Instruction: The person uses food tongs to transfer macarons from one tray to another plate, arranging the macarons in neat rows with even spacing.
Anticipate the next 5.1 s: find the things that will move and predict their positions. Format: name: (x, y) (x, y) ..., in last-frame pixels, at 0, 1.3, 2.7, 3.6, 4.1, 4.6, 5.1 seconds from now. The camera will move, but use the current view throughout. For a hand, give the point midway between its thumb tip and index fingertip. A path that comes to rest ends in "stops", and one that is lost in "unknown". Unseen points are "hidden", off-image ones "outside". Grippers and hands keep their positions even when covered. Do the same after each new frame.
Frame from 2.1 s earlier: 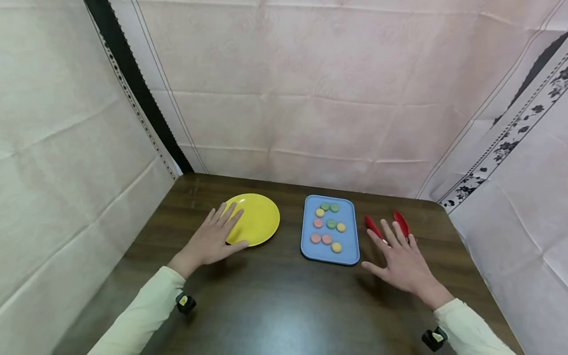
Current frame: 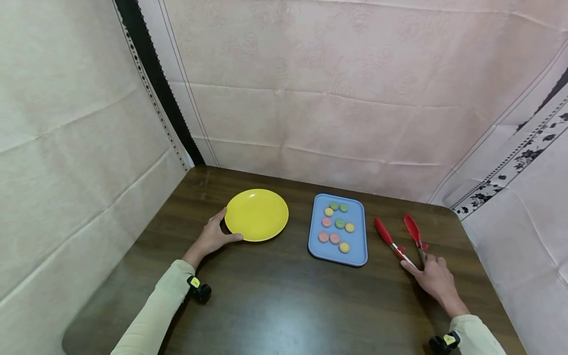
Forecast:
red and steel food tongs: (409, 248) (408, 244) (378, 256) (373, 242) (349, 220) (320, 205) (298, 200)
yellow macaron: (344, 248) (344, 248) (343, 246) (339, 229) (315, 209) (289, 200) (269, 197)
right hand: (413, 261) (419, 253) (393, 264) (388, 251) (364, 227) (332, 211) (308, 204)

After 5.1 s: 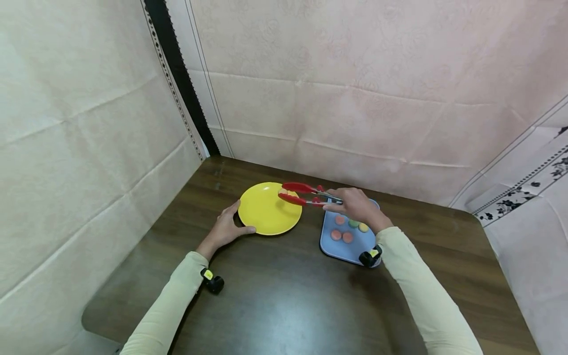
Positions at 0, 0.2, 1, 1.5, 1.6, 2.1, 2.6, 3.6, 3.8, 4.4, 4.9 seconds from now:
red and steel food tongs: (312, 196) (304, 196) (293, 196) (296, 192) (303, 191) (340, 199) (366, 223) (384, 251) (384, 251) (383, 252) (375, 235)
yellow macaron: (282, 191) (275, 190) (263, 193) stops
pink macaron: (348, 237) (348, 237) (348, 237) (348, 237) (348, 237) (348, 237) (348, 237) (348, 237) (348, 237) (347, 236) (340, 221)
right hand: (322, 201) (313, 200) (298, 198) (305, 194) (311, 194) (350, 205) (379, 230) (394, 258) (395, 260) (395, 260) (387, 245)

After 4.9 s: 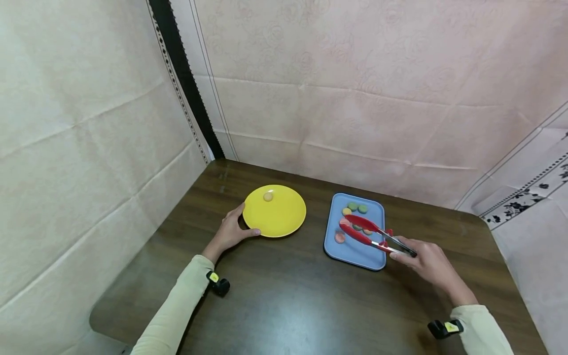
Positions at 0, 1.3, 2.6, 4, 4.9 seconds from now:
red and steel food tongs: (379, 238) (329, 203) (307, 203) (366, 234) (377, 251)
pink macaron: (344, 223) (297, 194) (278, 196) stops
right hand: (392, 247) (338, 207) (313, 207) (378, 242) (388, 259)

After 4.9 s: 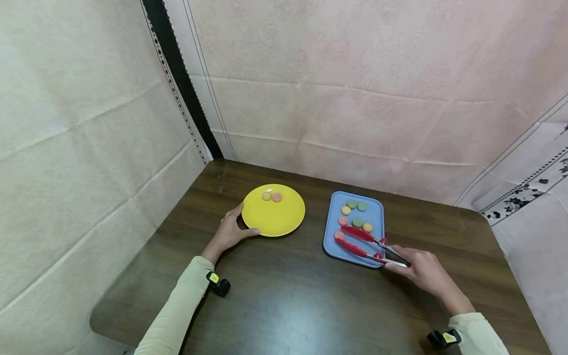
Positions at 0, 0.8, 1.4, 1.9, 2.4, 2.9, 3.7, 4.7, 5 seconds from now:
red and steel food tongs: (375, 249) (372, 243) (358, 216) (337, 202) (322, 201) (317, 202) (353, 203) (400, 241) (401, 242)
pink macaron: (339, 236) (337, 228) (322, 205) (305, 193) (292, 194) (288, 195) (286, 199) stops
right hand: (387, 257) (386, 250) (371, 224) (348, 208) (330, 205) (325, 206) (363, 208) (412, 248) (415, 250)

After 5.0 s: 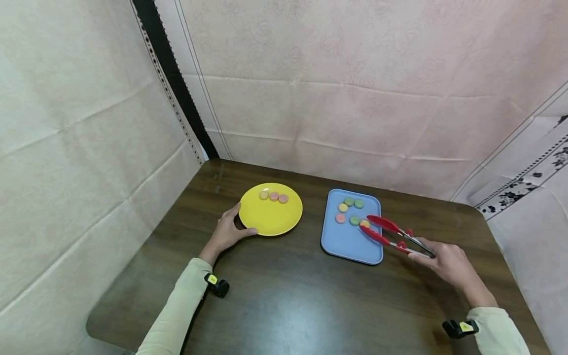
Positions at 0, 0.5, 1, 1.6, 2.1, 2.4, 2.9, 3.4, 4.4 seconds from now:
red and steel food tongs: (399, 239) (398, 237) (397, 237) (381, 219) (336, 207) (317, 204) (298, 206) (291, 207) (334, 208)
yellow macaron: (365, 224) (365, 223) (364, 224) (346, 202) (303, 194) (285, 194) (268, 198) (262, 200) (261, 203)
right hand: (412, 246) (412, 244) (412, 245) (393, 229) (347, 212) (326, 209) (306, 210) (298, 211) (346, 215)

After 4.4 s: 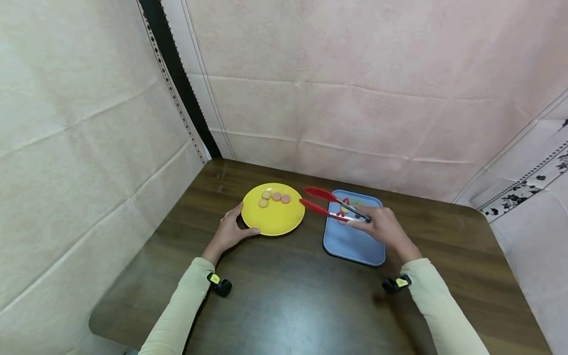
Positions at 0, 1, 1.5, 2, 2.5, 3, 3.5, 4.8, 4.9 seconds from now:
red and steel food tongs: (336, 209) (389, 238) (389, 236) (390, 234) (376, 219) (345, 200) (316, 202) (331, 204) (340, 205)
green macaron: (357, 221) (357, 221) (357, 220) (357, 217) (342, 204) (310, 190) (285, 195) (273, 203) (273, 203)
right hand: (348, 216) (401, 246) (400, 244) (402, 242) (387, 226) (355, 206) (325, 206) (341, 209) (350, 210)

